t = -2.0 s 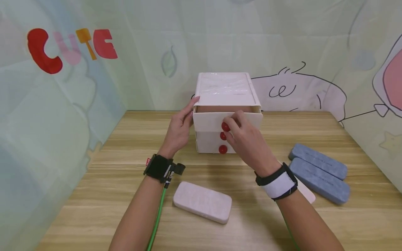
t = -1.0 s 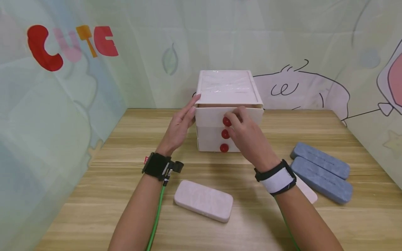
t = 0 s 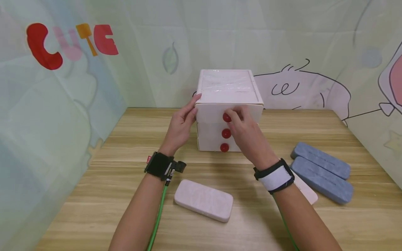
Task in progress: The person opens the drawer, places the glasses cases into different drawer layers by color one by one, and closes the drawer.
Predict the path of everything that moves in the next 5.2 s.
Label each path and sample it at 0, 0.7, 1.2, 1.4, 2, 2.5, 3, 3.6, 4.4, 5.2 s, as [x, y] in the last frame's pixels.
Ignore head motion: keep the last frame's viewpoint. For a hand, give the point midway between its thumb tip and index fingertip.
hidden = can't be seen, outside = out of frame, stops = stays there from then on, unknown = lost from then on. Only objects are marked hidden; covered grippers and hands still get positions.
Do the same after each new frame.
left hand: [192, 103] [192, 104] [190, 105] [190, 109] [192, 120] stops
right hand: [220, 120] [219, 119] [222, 126] [219, 131] [217, 134] stops

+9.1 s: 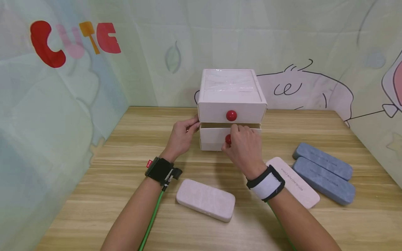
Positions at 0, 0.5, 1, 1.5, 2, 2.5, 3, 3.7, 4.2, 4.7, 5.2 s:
right hand: [222, 139] [222, 140] [222, 140] [222, 141] [223, 142] [223, 142] [223, 143] [223, 144] [224, 146] stops

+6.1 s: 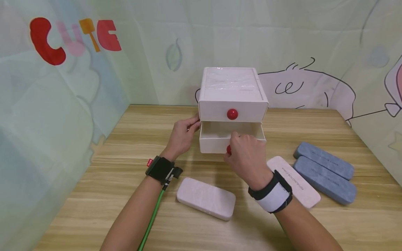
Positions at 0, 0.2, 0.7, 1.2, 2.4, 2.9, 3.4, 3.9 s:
white drawer with red knob: [231, 146] [231, 146] [231, 148] [232, 150] [232, 153] [232, 155] stops
right hand: [224, 149] [225, 149] [226, 151] [226, 152] [227, 157] [227, 158] stops

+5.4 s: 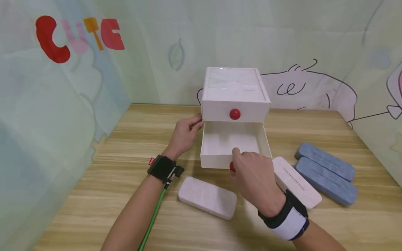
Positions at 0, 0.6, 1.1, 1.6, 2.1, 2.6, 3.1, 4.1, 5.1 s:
pale pink glasses case: [207, 198] [207, 198] [207, 198] [207, 198] [209, 199] [209, 199] [206, 199] [206, 173] [232, 140]
left hand: [196, 119] [196, 122] [191, 154] [196, 185] [207, 201] [207, 202] [203, 201] [201, 176] [230, 142]

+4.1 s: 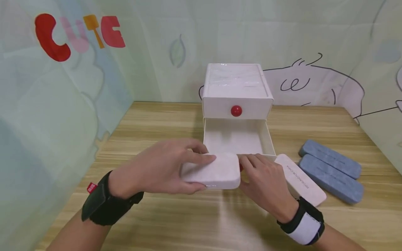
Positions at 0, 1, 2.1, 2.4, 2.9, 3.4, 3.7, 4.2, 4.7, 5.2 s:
white drawer with red knob: [242, 155] [236, 162] stops
pale pink glasses case: [206, 171] [233, 137] [236, 138] [235, 137] [234, 136] [236, 132] [236, 131] stops
left hand: [202, 174] [231, 140] [233, 139] [233, 138] [231, 137] [231, 135] [232, 132] [230, 127] [229, 128] [235, 133]

